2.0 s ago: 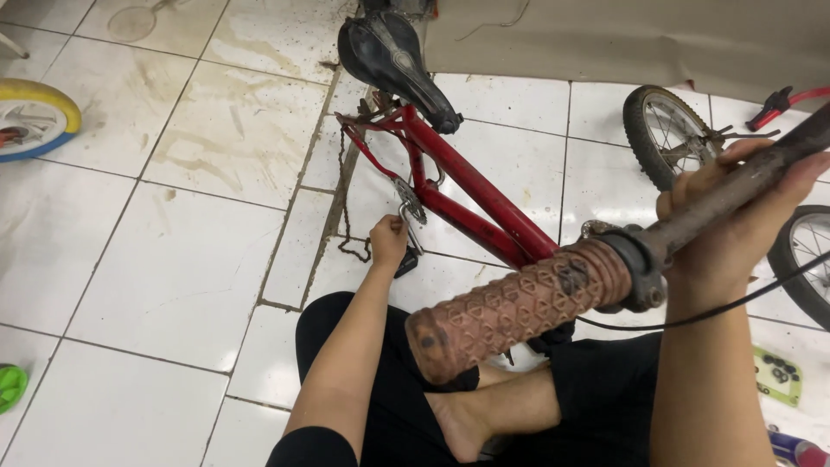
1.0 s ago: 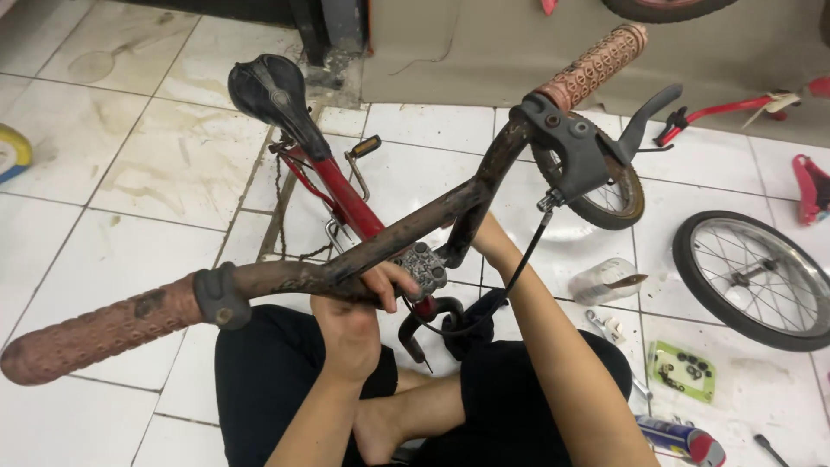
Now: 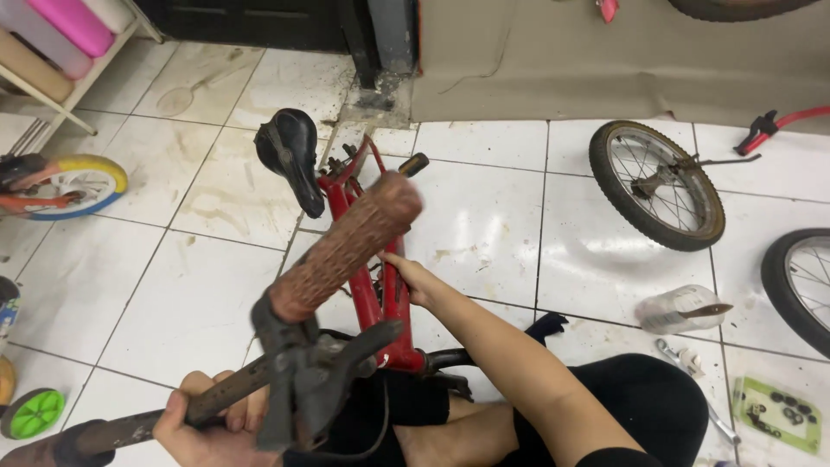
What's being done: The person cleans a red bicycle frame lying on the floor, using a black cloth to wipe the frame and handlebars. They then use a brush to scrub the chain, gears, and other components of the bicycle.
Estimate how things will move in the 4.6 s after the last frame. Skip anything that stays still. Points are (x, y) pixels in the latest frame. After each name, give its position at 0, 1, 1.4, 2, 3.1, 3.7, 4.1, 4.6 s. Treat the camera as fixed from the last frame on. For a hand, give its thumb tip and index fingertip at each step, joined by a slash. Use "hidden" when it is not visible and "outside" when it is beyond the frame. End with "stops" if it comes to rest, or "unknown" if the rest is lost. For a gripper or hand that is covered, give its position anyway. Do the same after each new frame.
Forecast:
red bicycle frame: (383, 272) (385, 267) (405, 285) (410, 289) (401, 301) (406, 300) (413, 288) (415, 285)
left hand: (178, 394)/(219, 420) (151, 213)/(163, 234) (215, 216)/(224, 222) (253, 223)/(257, 228) (265, 227)/(266, 231) (264, 255)/(268, 250) (319, 360)/(316, 344) (376, 354)/(354, 338)
right hand: (377, 252)/(379, 266) (430, 240)/(434, 244) (440, 260)/(450, 264) (445, 266)/(456, 268) (432, 276)/(438, 278) (440, 277)/(447, 280) (447, 269)/(453, 273) (453, 267)/(439, 270)

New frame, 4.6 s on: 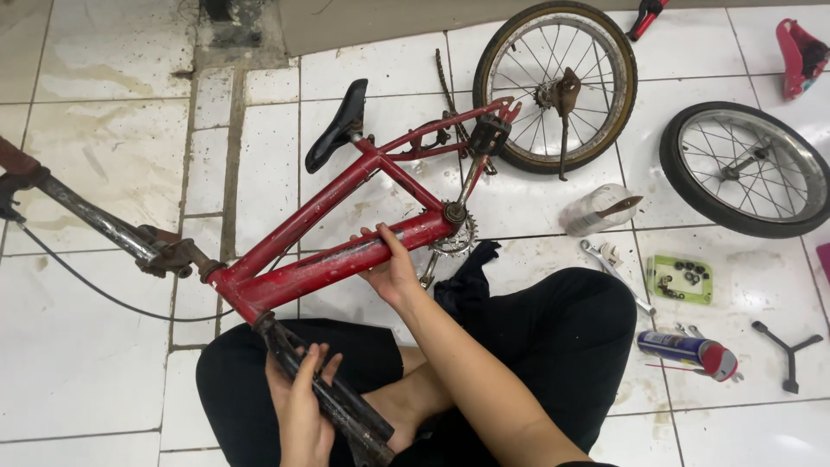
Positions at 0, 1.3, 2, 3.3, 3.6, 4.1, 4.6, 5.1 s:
red bicycle frame: (340, 257) (342, 275) (345, 276) (339, 240) (337, 233) (312, 222) (290, 200) (274, 184)
left hand: (312, 348)/(284, 336) (199, 329)/(158, 332) (66, 181)/(86, 194) (239, 313)/(177, 267) (287, 399)/(208, 378) (244, 364)/(199, 317) (180, 328)/(152, 275) (167, 302)/(137, 250)
right hand: (378, 225)/(364, 231) (394, 247)/(381, 250) (388, 262)/(381, 255) (384, 234)/(380, 228) (383, 227)/(380, 223) (361, 219)/(359, 215) (331, 205)/(323, 205) (301, 307)/(297, 298)

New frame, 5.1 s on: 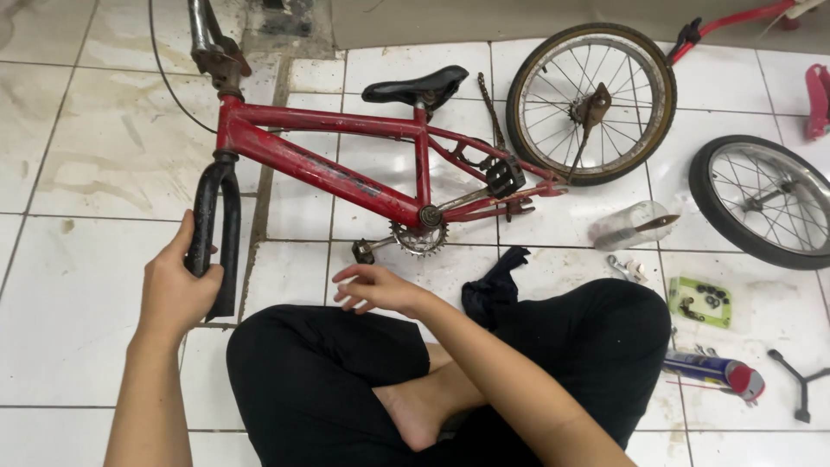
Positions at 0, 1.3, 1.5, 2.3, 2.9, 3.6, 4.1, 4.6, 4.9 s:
clear plastic cup: (629, 227) (629, 227) (629, 227) (628, 225) (496, 309) (447, 343) (451, 342) (443, 332) (441, 331)
wooden-handled paintbrush: (648, 226) (648, 226) (648, 226) (651, 222) (521, 285) (464, 360) (475, 367) (494, 344) (502, 338)
left hand: (215, 269)/(191, 215) (525, 206)/(510, 165) (515, 207)/(505, 164) (399, 327)/(396, 303) (490, 349)/(466, 280) (448, 353)/(433, 307) (429, 357)/(431, 308) (433, 356)/(427, 300) (430, 360)/(424, 302)
right hand: (340, 289)/(334, 281) (684, 231)/(736, 230) (666, 245)/(682, 241) (664, 218)/(669, 222) (550, 304)/(527, 276) (493, 385)/(466, 353) (487, 386)/(482, 370) (508, 358)/(506, 339) (516, 350)/(515, 334)

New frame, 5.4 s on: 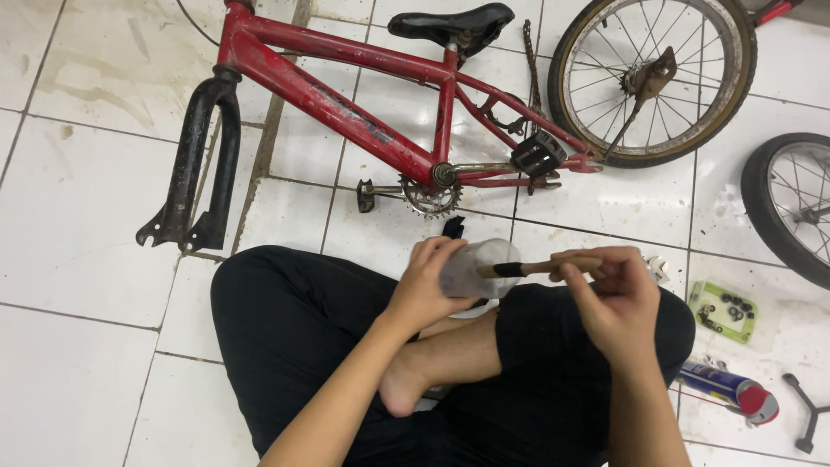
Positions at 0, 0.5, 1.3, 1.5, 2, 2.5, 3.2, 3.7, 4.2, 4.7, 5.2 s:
clear plastic cup: (480, 270) (565, 222) (559, 217) stops
wooden-handled paintbrush: (538, 267) (643, 220) (646, 222) (651, 219) (630, 218) (644, 227) (452, 134) (284, 72) (182, 151) (183, 161) outside
left hand: (473, 303)/(466, 245) (550, 253)/(549, 205) (548, 256)/(523, 200) (511, 304)/(511, 276) (404, 293)/(404, 265) (363, 236)/(361, 230) (373, 245)/(359, 241) (378, 242)/(367, 237) (382, 244)/(373, 239) (385, 247)/(375, 242) (389, 247)/(375, 246)
right hand: (562, 269)/(581, 254) (692, 217)/(705, 211) (678, 215)/(668, 216) (695, 213)/(676, 222) (692, 230)/(666, 233) (700, 226)/(674, 233) (466, 130)/(466, 124) (288, 62)/(283, 53) (173, 147)/(164, 138) (172, 152)/(166, 146) outside

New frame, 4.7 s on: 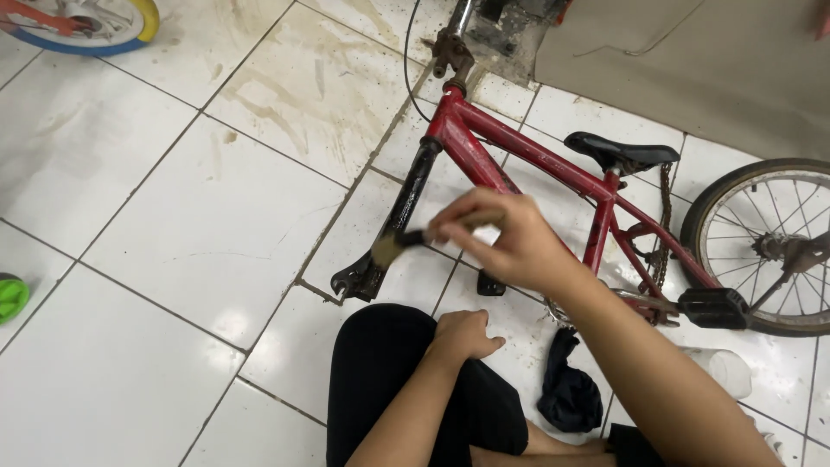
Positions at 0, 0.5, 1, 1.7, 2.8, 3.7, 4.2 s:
wooden-handled paintbrush: (434, 233) (501, 71) (489, 81) (507, 100) (534, 188) (571, 214) (606, 253)
right hand: (439, 227)/(435, 220) (501, 69)/(502, 67) (495, 61)/(499, 66) (508, 86)/(513, 92) (533, 188)/(535, 184) (573, 217)/(571, 211) (612, 256)/(605, 250)

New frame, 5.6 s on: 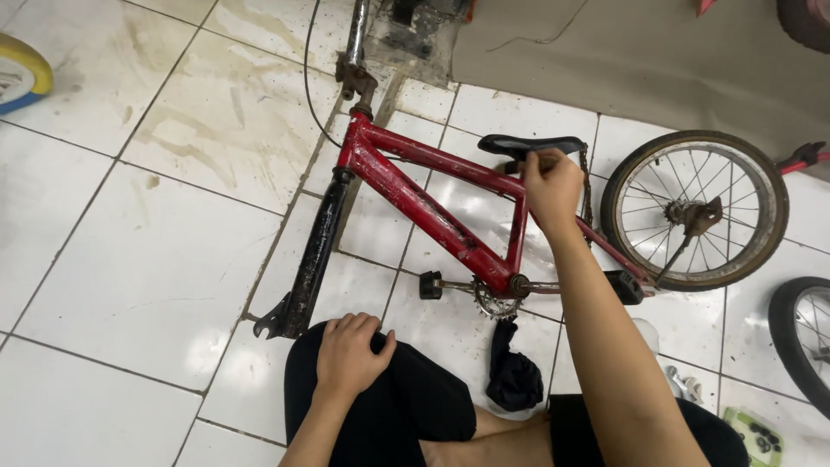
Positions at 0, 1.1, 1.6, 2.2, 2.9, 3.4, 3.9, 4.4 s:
wooden-handled paintbrush: (525, 165) (550, 192) (557, 187) (543, 250) (534, 259) (483, 210) (384, 99) (383, 82)
right hand: (530, 155)/(526, 160) (557, 181)/(556, 187) (556, 184)/(555, 184) (544, 249)/(539, 247) (540, 255)/(535, 253) (492, 206)/(488, 209) (386, 104)/(381, 97) (384, 83)/(382, 76)

